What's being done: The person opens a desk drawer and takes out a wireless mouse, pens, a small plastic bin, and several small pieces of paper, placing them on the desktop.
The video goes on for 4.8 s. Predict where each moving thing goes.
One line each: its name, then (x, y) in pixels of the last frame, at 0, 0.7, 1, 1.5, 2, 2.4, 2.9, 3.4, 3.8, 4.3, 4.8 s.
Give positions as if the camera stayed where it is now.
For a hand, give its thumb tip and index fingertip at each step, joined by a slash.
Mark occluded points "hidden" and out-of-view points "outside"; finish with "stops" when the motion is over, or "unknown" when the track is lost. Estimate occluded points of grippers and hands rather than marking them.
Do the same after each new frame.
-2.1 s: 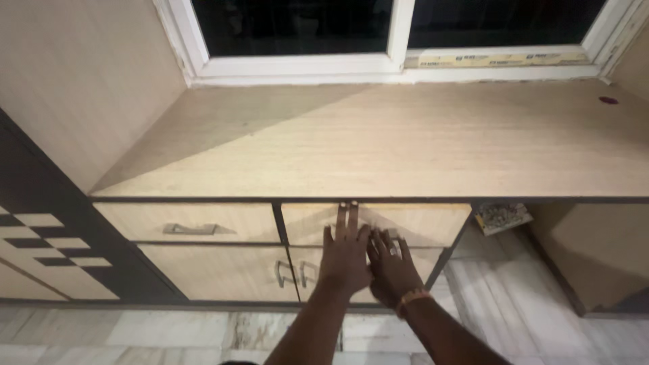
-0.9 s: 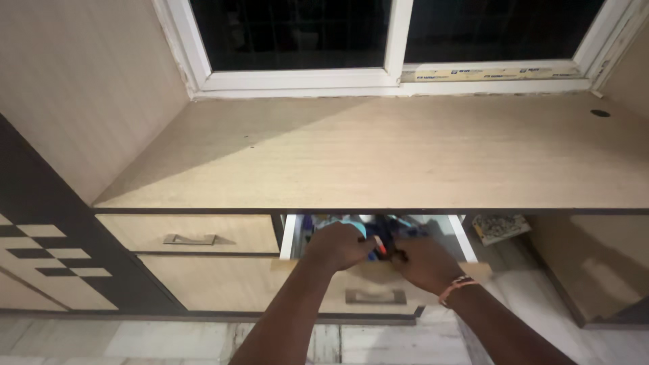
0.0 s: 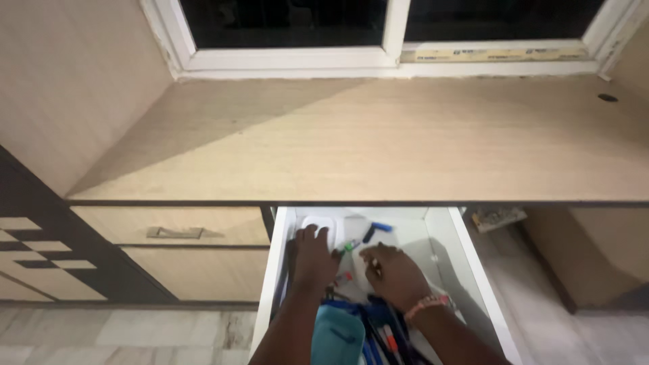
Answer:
white plastic lid: (318, 229) (372, 226) (377, 226) (395, 199) (384, 163) stops
white wireless mouse: (363, 270) (363, 270) (363, 270) (363, 270) (363, 270) (363, 270) (366, 273) (362, 271) (368, 259) (375, 224) (356, 186)
left hand: (338, 251)/(326, 229) (368, 232)/(363, 227) (350, 210)/(351, 216) (335, 214)/(342, 217) (347, 217)/(351, 226) (357, 233)/(355, 227) (357, 247)/(356, 237) (351, 239)/(349, 223) (350, 238)/(347, 222) (345, 230)/(342, 216) (343, 228)/(340, 214)
right hand: (369, 266)/(362, 254) (380, 256)/(386, 225) (388, 236)/(409, 208) (413, 208)/(438, 194) (400, 190)/(397, 181) (400, 230)/(397, 218) (356, 288)/(367, 256) (362, 292)/(362, 254) (373, 280)/(367, 239) (384, 249)/(384, 212) (360, 203)/(366, 175)

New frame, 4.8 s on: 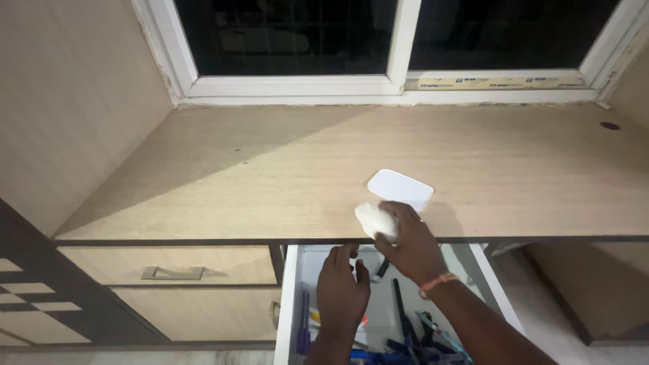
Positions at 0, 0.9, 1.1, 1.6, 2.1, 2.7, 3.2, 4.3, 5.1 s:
white wireless mouse: (376, 221) (369, 208) stops
green-capped pen: hidden (358, 297) (363, 298) (377, 259) (335, 223) (309, 204) stops
black pen: (399, 301) (399, 301) (399, 301) (406, 310) (400, 309) (403, 309) (403, 309) (389, 284) (402, 259)
left hand: (361, 264)/(357, 249) (359, 314)/(346, 303) (363, 315)/(350, 305) (376, 267)/(371, 259) (333, 230)/(332, 211) (329, 237)/(327, 212) (339, 267)/(325, 219) (380, 295)/(369, 292) (374, 275)/(367, 270)
right hand: (378, 237)/(384, 207) (398, 304)/(409, 251) (399, 310)/(405, 264) (398, 315)/(401, 285) (392, 323)/(397, 301) (394, 321)/(398, 298) (394, 317)/(396, 292) (395, 301)/(393, 280) (398, 274)/(401, 263)

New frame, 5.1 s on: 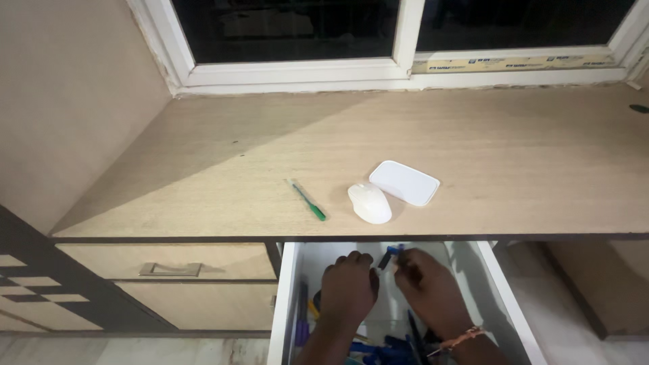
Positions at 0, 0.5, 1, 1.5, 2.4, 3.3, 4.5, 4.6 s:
black pen: (403, 260) (420, 224) (394, 195) stops
black pen with blue tip: (415, 331) (415, 331) (415, 331) (415, 331) (417, 339) (360, 215) (344, 193) (344, 193)
left hand: (373, 275)/(367, 269) (375, 275)/(370, 273) (372, 276)/(366, 272) (371, 277)/(364, 273) (406, 319)/(404, 313) (334, 237)/(330, 224) (354, 249)/(339, 223) (357, 249)/(340, 223)
right hand: (399, 274)/(402, 262) (422, 231)/(423, 217) (398, 223)/(393, 199) (400, 222)/(407, 183) (420, 296)/(411, 279) (464, 263)/(456, 251) (434, 279)/(426, 267) (429, 280)/(421, 267)

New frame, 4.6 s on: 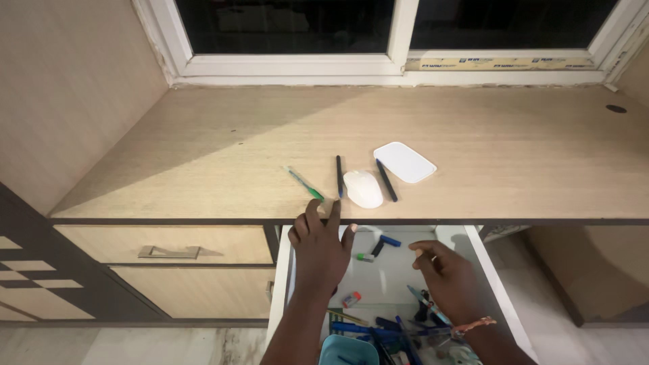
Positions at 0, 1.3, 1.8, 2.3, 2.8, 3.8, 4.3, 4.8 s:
clear ballpoint pen with blue ends: hidden (399, 275) (433, 212) (419, 197) (397, 186) stops
dark blue pen cap: hidden (389, 322) (389, 322) (389, 322) (389, 322) hidden hidden (363, 247)
left hand: (353, 228)/(337, 204) (369, 249)/(361, 253) (355, 235)/(347, 240) (354, 237)/(346, 244) (353, 238)/(345, 245) (383, 326)/(383, 316) (391, 325)/(387, 317) (360, 256)/(357, 252)
right hand: (420, 257)/(412, 246) (425, 258)/(419, 259) (462, 233)/(460, 224) (438, 219)/(438, 207) (413, 210)/(411, 198) (401, 286)/(399, 276) (399, 293)/(397, 287) (400, 289)/(398, 280)

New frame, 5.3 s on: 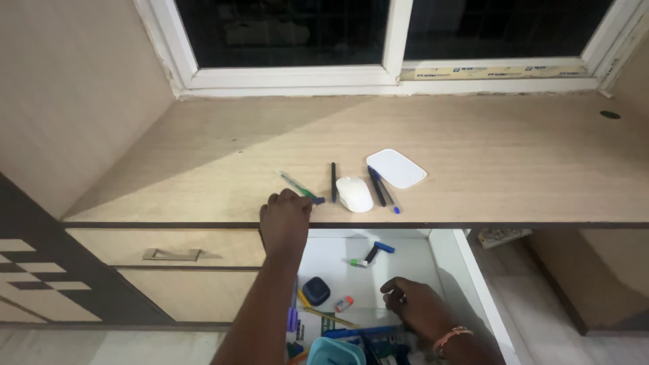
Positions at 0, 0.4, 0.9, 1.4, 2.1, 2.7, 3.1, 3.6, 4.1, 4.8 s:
dark blue pen cap: (315, 201) (307, 187) stops
thick blue pen: (355, 333) (355, 333) (355, 333) (355, 333) (352, 342) (363, 337) (399, 251) (388, 207) (368, 184) (372, 186)
left hand: (307, 206)/(306, 207) (306, 191)/(299, 186) (300, 208)/(290, 193) (306, 225)/(304, 215) (309, 227)/(308, 216) (310, 228)/(308, 216) (310, 226)/(312, 221) stops
right hand: (387, 297)/(385, 292) (385, 303)/(383, 301) (379, 329)/(378, 317) (385, 331)/(378, 326) (378, 347)/(368, 330) (375, 341)/(368, 333) (424, 266)/(416, 253) (396, 230)/(395, 212) (384, 216)/(373, 199) (351, 355)/(344, 340)

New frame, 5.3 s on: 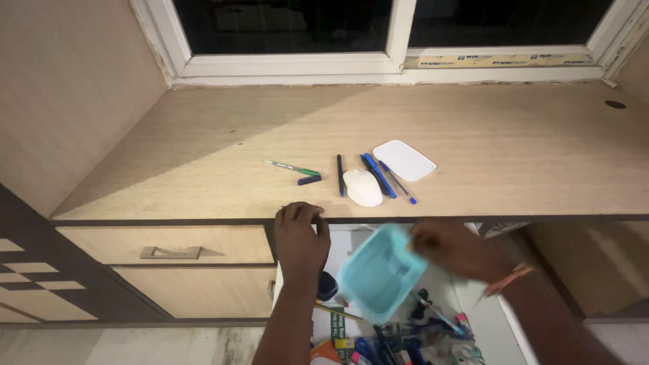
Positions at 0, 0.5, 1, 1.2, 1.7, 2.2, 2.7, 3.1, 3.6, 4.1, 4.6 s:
small teal plastic bin: (381, 274) (492, 174) (478, 163) stops
ballpoint pen with indigo cap: hidden hidden hidden hidden hidden (413, 335) (380, 251) (331, 198) (308, 182) stops
left hand: (317, 216)/(320, 212) (318, 216)/(320, 212) (321, 219)/(323, 214) (336, 222)/(335, 216) (409, 313)/(405, 306) (401, 329)/(394, 322) (371, 249)/(371, 251) (327, 203)/(335, 194) (309, 186)/(312, 180) (339, 194)/(314, 176) (321, 196)/(309, 171)
right hand: (410, 246)/(415, 247) (525, 184)/(521, 196) (511, 184)/(503, 184) (491, 193)/(496, 185) (435, 239)/(433, 235) (410, 286)/(408, 282) (401, 297)/(405, 295) stops

